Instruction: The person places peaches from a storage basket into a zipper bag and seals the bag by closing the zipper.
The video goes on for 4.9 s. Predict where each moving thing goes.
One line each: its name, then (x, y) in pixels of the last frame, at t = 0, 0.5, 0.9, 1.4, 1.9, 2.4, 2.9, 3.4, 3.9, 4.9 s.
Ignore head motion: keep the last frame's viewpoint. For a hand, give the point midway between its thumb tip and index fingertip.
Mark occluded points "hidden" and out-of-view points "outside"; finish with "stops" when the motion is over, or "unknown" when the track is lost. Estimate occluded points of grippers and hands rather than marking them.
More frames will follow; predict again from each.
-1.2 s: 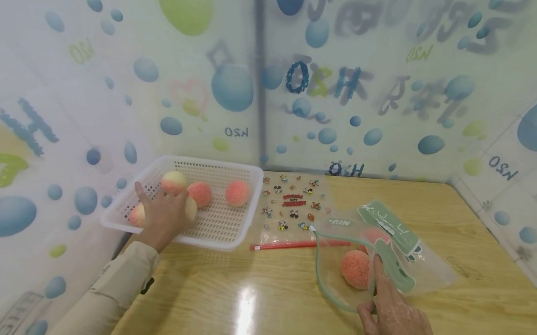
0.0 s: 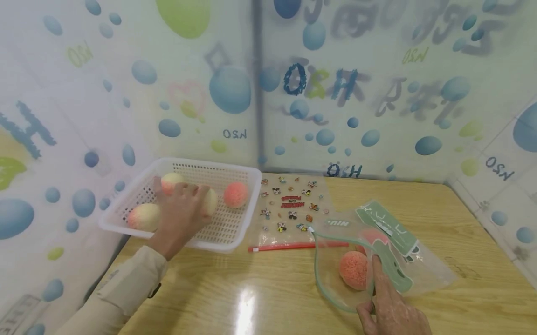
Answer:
yellow and pink peach: (206, 201) (218, 201) (225, 201) (237, 201) (248, 203) (266, 215) (279, 227) (291, 240) (298, 250) (320, 268)
left hand: (202, 203) (214, 203) (219, 204) (230, 205) (243, 205) (260, 219) (272, 233) (281, 247) (288, 253) (311, 273)

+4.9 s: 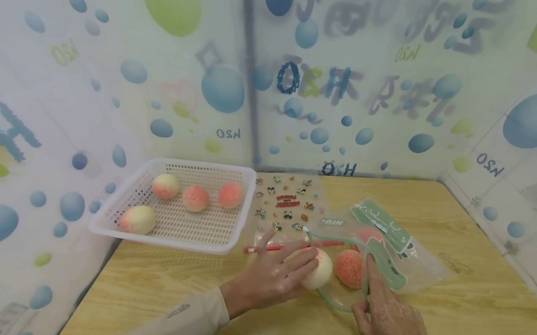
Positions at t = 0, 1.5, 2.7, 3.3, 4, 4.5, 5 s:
yellow and pink peach: (315, 268) (341, 283) (346, 272) (353, 267) stops
left hand: (307, 273) (335, 280) (326, 295) (301, 278) (276, 243) (262, 228) (240, 206)

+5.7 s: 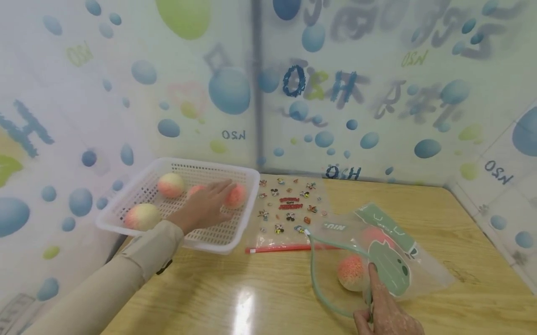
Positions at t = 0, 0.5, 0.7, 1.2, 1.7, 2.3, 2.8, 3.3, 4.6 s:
pink peach: (236, 195) (229, 205) (222, 206) (215, 211) (213, 212) (216, 211) (224, 201) (238, 199) (276, 226)
left hand: (230, 200) (227, 205) (224, 204) (215, 209) (213, 212) (215, 212) (222, 204) (234, 203) (271, 232)

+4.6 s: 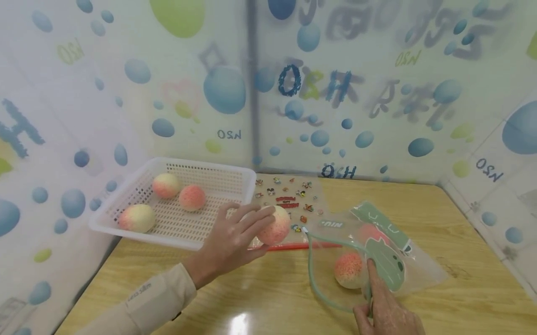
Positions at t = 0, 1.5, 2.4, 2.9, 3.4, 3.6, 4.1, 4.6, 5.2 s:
pink peach: (273, 225) (325, 262) (335, 235) stops
left hand: (267, 231) (318, 264) (290, 260) (283, 248) (266, 233) (253, 222) (218, 204) (194, 199) (173, 193)

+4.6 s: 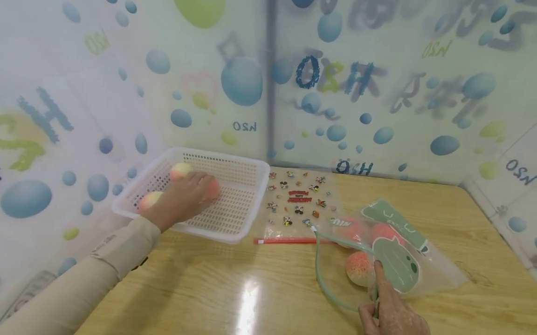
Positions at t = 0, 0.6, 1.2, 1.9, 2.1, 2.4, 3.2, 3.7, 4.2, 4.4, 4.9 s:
pale yellow peach with pink blush: (181, 173) (183, 172) (185, 181) (184, 193) (184, 193) (184, 193) (188, 199) (193, 199) (201, 199) (209, 194) (235, 197)
left hand: (208, 190) (189, 184) (183, 183) (182, 188) (182, 190) (182, 192) (187, 199) (190, 200) (199, 200) (205, 197) (230, 202)

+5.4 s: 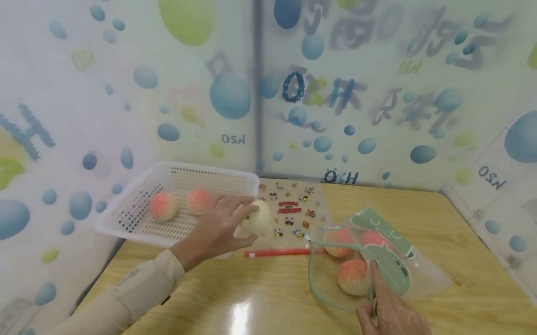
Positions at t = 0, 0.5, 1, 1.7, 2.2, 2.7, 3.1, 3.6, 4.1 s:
yellow and pink peach: (354, 277) (354, 277) (354, 277) (354, 277) (354, 277) (354, 277) (354, 277) (388, 271) (396, 268)
pink peach: (339, 242) (339, 242) (339, 242) (339, 242) (339, 242) (339, 242) (339, 242) (347, 243) (353, 237)
pale yellow peach with pink blush: (256, 218) (311, 274) (327, 276) (332, 267) (335, 263) (335, 262) (335, 262) (351, 251) (364, 239)
clear zipper bag with green dinosaur print: (374, 262) (373, 260) (375, 259) (375, 258) (375, 258) (375, 259) (377, 259) (381, 254) (383, 250)
left hand: (254, 225) (305, 284) (322, 284) (324, 273) (330, 283) (310, 255) (300, 239) (308, 218) (315, 205)
right hand: (364, 284) (361, 285) (365, 285) (361, 286) (361, 286) (363, 285) (365, 305) (395, 291) (437, 292)

